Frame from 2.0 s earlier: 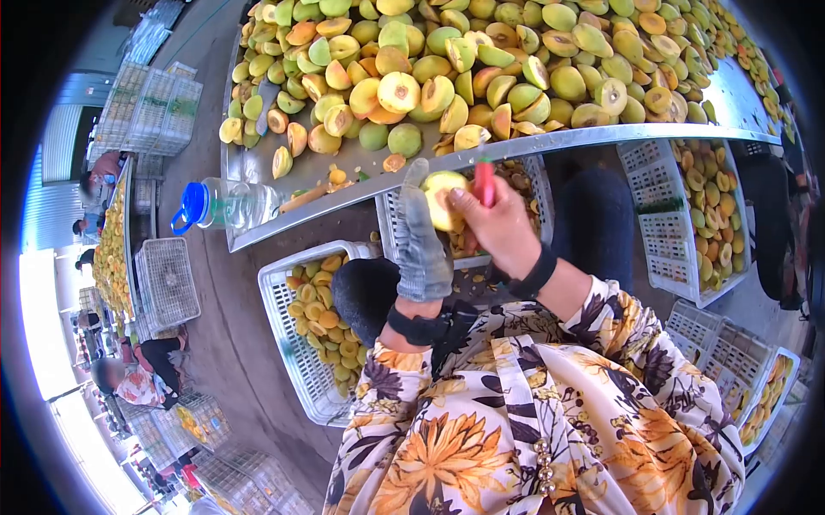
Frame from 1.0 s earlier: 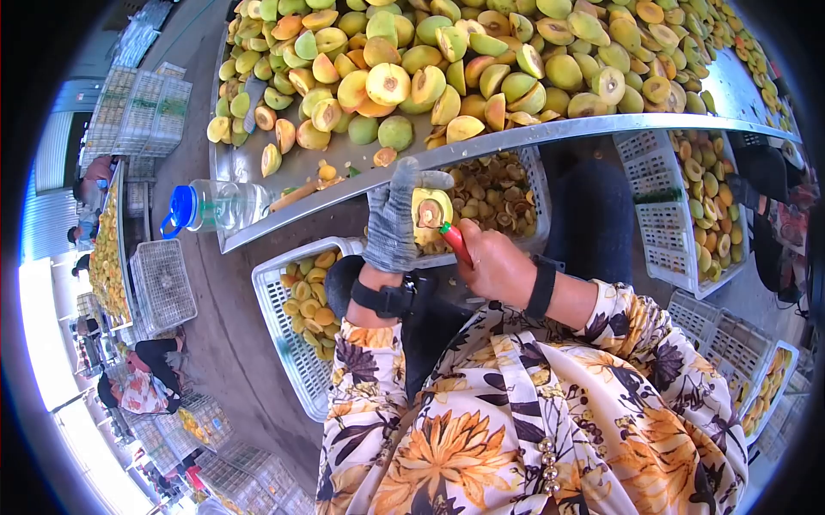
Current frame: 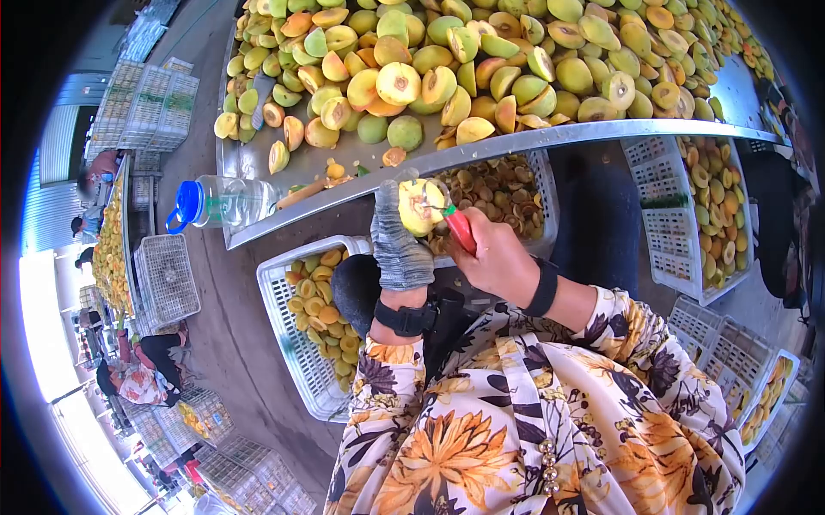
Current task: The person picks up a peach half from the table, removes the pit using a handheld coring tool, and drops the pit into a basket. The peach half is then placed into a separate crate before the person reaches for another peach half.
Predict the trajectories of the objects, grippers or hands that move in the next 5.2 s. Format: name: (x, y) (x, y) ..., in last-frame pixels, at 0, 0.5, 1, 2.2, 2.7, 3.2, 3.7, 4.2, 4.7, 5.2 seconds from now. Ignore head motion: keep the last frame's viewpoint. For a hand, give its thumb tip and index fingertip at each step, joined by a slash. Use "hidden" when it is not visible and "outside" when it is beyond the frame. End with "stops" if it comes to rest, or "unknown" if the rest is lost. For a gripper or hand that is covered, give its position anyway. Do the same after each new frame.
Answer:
red-handled coring tool: (454, 219) (461, 230) (453, 236) (455, 240) (450, 245) (449, 244) (446, 241) (447, 245) (444, 249) (491, 196)
yellow peach half: (421, 206) (444, 207) (439, 213) (445, 220) (442, 223) (440, 221) (433, 213) (438, 216) (434, 218) (388, 235)
left hand: (386, 188)/(409, 177) (415, 188)/(423, 175) (415, 176)/(443, 182) (438, 188)/(450, 185) (434, 188)/(446, 186) (431, 184)/(445, 185) (403, 174)/(424, 178) (415, 178)/(418, 176) (408, 172)/(437, 181) (354, 210)/(377, 207)
right hand: (450, 243)/(464, 225) (466, 258)/(472, 242) (467, 260)/(463, 243) (465, 280)/(463, 272) (458, 293)/(450, 282) (461, 296)/(449, 290) (455, 277)/(452, 268) (453, 285)/(451, 279) (448, 293)/(439, 286) (480, 224)/(489, 198)

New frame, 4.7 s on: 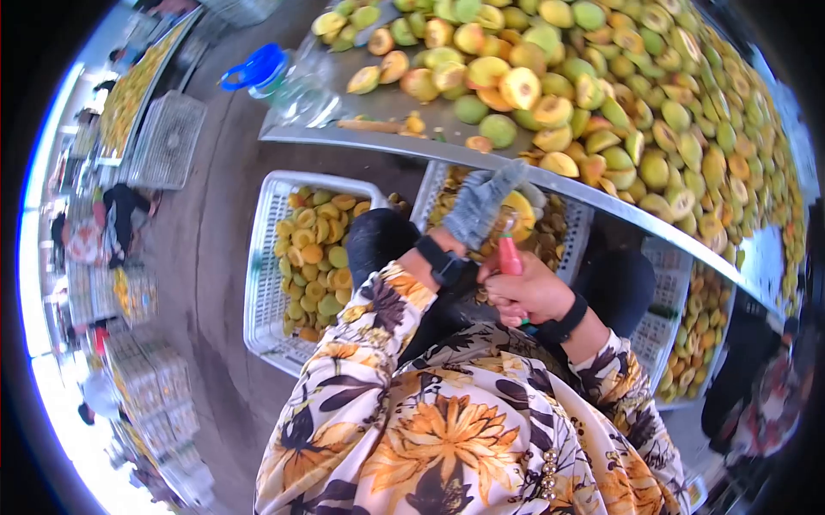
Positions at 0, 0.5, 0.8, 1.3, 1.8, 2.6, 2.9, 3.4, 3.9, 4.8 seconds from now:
red-handled coring tool: (507, 247) (554, 226) (526, 238) (581, 238) (550, 199) (517, 245) (507, 244) (504, 224) (519, 226) (495, 243)
yellow peach half: (516, 216) (457, 208) hidden hidden hidden hidden hidden hidden hidden hidden
yellow peach half: (520, 88) (520, 88) (520, 88) (524, 90) (504, 195) (507, 221) (501, 221) (491, 198) (504, 198) (493, 217)
left hand: (520, 166)/(534, 188) (442, 168)/(459, 178) (360, 193)/(342, 176) (537, 91)/(518, 76) (489, 168)/(513, 176) (512, 190)/(504, 174) (508, 190)/(510, 182) (479, 164)/(488, 168) (497, 179)/(498, 171) (499, 181)/(500, 180)
right hand: (491, 288)/(484, 278) (534, 244)/(549, 227) (522, 253)/(538, 237) (561, 254)/(573, 244) (526, 208)/(533, 197) (528, 269)/(534, 256) (514, 272)/(519, 253) (501, 247)/(511, 230) (513, 254)/(524, 242) (496, 276)/(496, 267)

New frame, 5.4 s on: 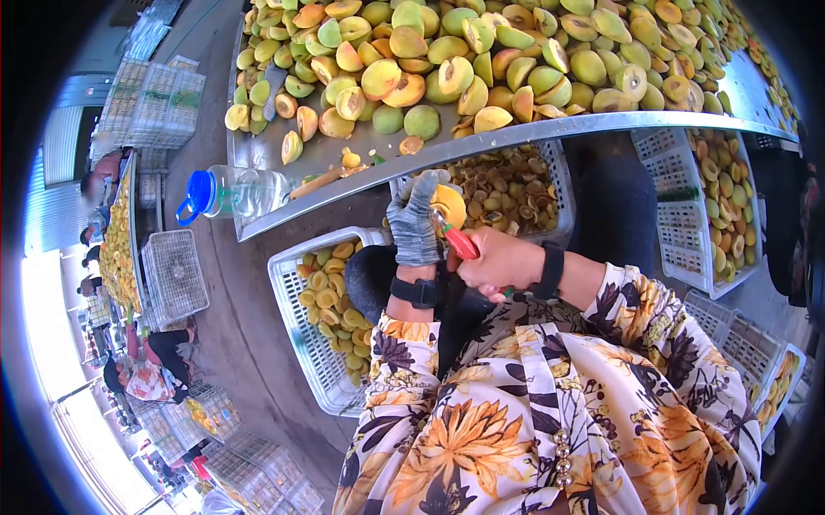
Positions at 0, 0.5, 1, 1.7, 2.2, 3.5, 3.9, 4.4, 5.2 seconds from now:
red-handled coring tool: (452, 236) (449, 231) (449, 235) (453, 237) (500, 216) (462, 201) (489, 210) (485, 219) (472, 235)
yellow peach half: (446, 209) (440, 204) (438, 205) (446, 198) (358, 253) hidden hidden hidden hidden
green-yellow peach half: (421, 122) (421, 122) (421, 122) (421, 122) (421, 122) (426, 185) (459, 185) (469, 194) (460, 210)
left hand: (432, 181)/(425, 173) (406, 166)/(433, 177) (410, 170)/(436, 178) (418, 166)/(430, 163) (346, 238)/(339, 226) (383, 161)/(416, 155) (428, 168)/(438, 158) (446, 174)/(446, 163) (440, 170)/(457, 180)
right hand: (463, 275)/(454, 268) (456, 276)/(447, 272) (459, 277)/(448, 266) (465, 279)/(452, 274) (503, 235)/(512, 221) (465, 231)/(476, 210) (491, 237)/(503, 225) (493, 248)/(501, 238) (487, 263)/(483, 251)

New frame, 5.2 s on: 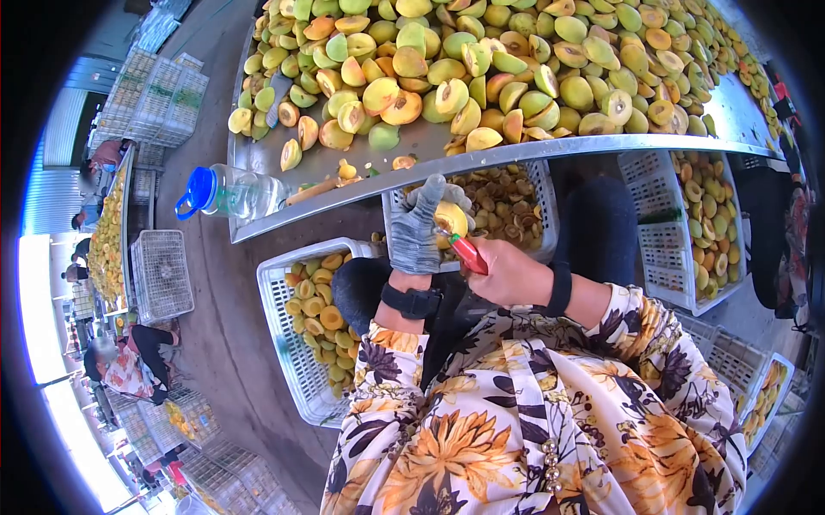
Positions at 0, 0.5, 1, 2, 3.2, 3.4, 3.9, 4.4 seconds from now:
red-handled coring tool: (460, 245) (457, 244) (486, 195) (498, 205) (461, 226) (465, 239) (458, 243) (448, 250)
green-yellow peach half: (450, 221) (449, 217) (434, 208) hidden hidden hidden hidden hidden
yellow peach half: (352, 116) (352, 116) (352, 116) (362, 118) (440, 206) (449, 212) (442, 220) (441, 226)
left hand: (433, 182)/(449, 193) (438, 182)/(442, 187) (407, 170)/(422, 175) (370, 118)/(357, 102) (398, 181)/(436, 177) (418, 175)/(439, 180) (422, 180)/(437, 184) (434, 184)/(444, 192)
right hand: (473, 272)/(470, 261) (464, 286)/(458, 281) (477, 239)/(471, 230) (485, 235)/(492, 210) (466, 250)/(478, 240) (474, 263)/(482, 250) (468, 269)/(467, 255) (459, 287)/(456, 282)

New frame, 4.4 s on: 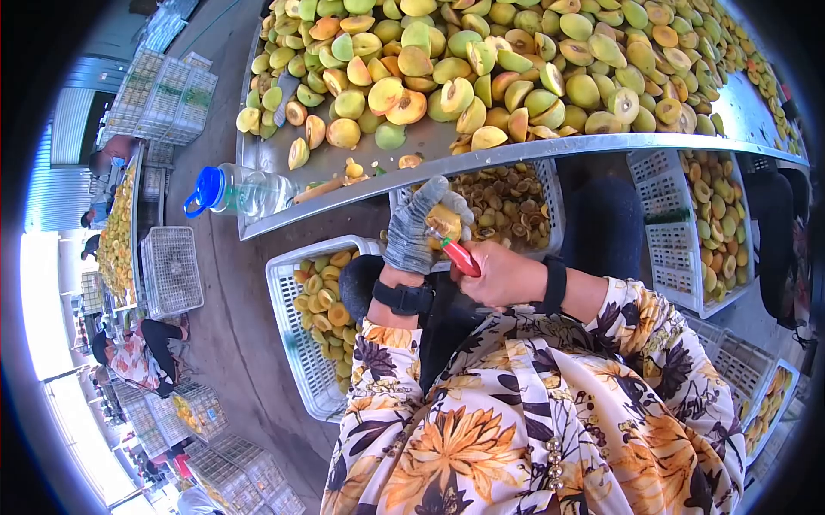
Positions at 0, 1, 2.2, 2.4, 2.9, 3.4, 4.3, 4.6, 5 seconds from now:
red-handled coring tool: (451, 248) (488, 217) (444, 158) (468, 162) (457, 229) (476, 240) (467, 240) (463, 242) (460, 229)
yellow peach half: (443, 225) (369, 208) hidden hidden hidden hidden hidden hidden hidden
yellow peach half: (299, 153) (299, 153) (410, 189) (422, 185) (432, 206) (458, 216) (459, 217) (454, 216) (428, 206)
left hand: (437, 183)/(448, 191) (372, 198)/(370, 191) (430, 218)/(409, 131) (408, 221)/(388, 155) (383, 194)/(416, 176) (421, 177)/(463, 185) (448, 188)/(453, 185) (442, 189)/(449, 184) (387, 189)/(420, 179)
right hand: (462, 286)/(459, 280) (488, 256)/(474, 243) (427, 190)/(428, 179) (437, 197)/(434, 189) (461, 252)/(464, 229) (489, 264)/(490, 245) (476, 274)/(476, 257) (472, 284)/(471, 269) (471, 248)/(470, 227)

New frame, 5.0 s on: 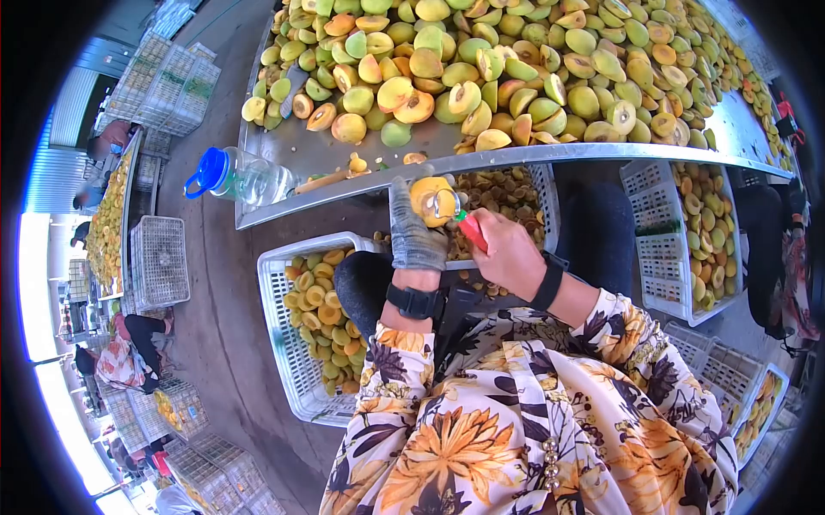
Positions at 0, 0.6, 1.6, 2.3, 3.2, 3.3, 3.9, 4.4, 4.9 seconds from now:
red-handled coring tool: (465, 223) (485, 222) (471, 242) (461, 252) (494, 232) (492, 223) (504, 222) (461, 199) (473, 200)
yellow peach half: (433, 201) (468, 199) (469, 215) (460, 226) (330, 257) hidden hidden hidden hidden
yellow-orange peach half: (348, 129) (348, 129) (348, 129) (348, 129) (348, 129) (348, 129) (357, 131) (414, 200) (455, 227)
left hand: (395, 181)/(427, 174) (449, 196)/(451, 177) (443, 182)/(451, 180) (450, 194)/(455, 191) (343, 254)/(314, 231) (308, 266)/(304, 263) (365, 141)/(350, 115) (380, 181)/(425, 182) (428, 198)/(450, 197)
right hand: (475, 242)/(475, 221) (492, 249)/(495, 232) (478, 273)/(477, 256) (471, 295)/(463, 285) (506, 241)/(503, 233) (513, 242)/(513, 234) (509, 243)/(512, 230) (455, 230)/(463, 206) (460, 222)/(463, 210)

